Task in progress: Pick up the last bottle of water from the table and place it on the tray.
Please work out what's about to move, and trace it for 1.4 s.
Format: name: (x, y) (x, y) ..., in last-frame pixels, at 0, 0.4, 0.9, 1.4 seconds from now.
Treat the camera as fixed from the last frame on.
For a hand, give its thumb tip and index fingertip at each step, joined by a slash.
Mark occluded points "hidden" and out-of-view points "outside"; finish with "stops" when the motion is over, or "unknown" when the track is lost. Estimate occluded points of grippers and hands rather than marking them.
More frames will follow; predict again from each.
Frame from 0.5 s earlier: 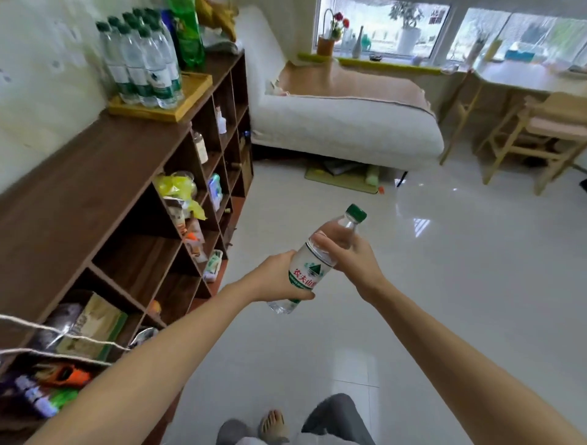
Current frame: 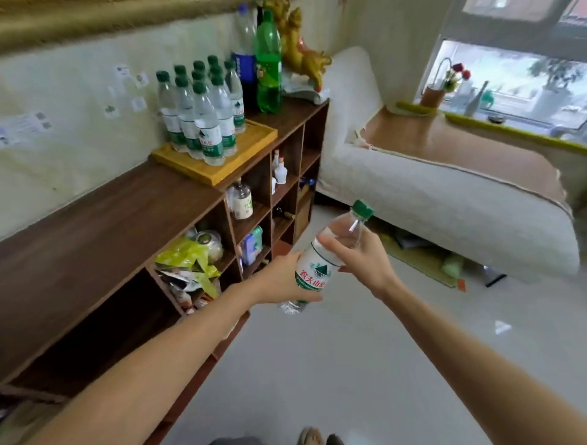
clear water bottle with green cap: (324, 258) (292, 142) (264, 89) (241, 102)
left hand: (323, 298)/(318, 264) (303, 171)/(286, 155) (265, 143)/(247, 133) (259, 153)/(242, 145)
right hand: (320, 238)/(328, 229) (282, 127)/(287, 124) (255, 86)/(252, 77) (236, 102)/(227, 87)

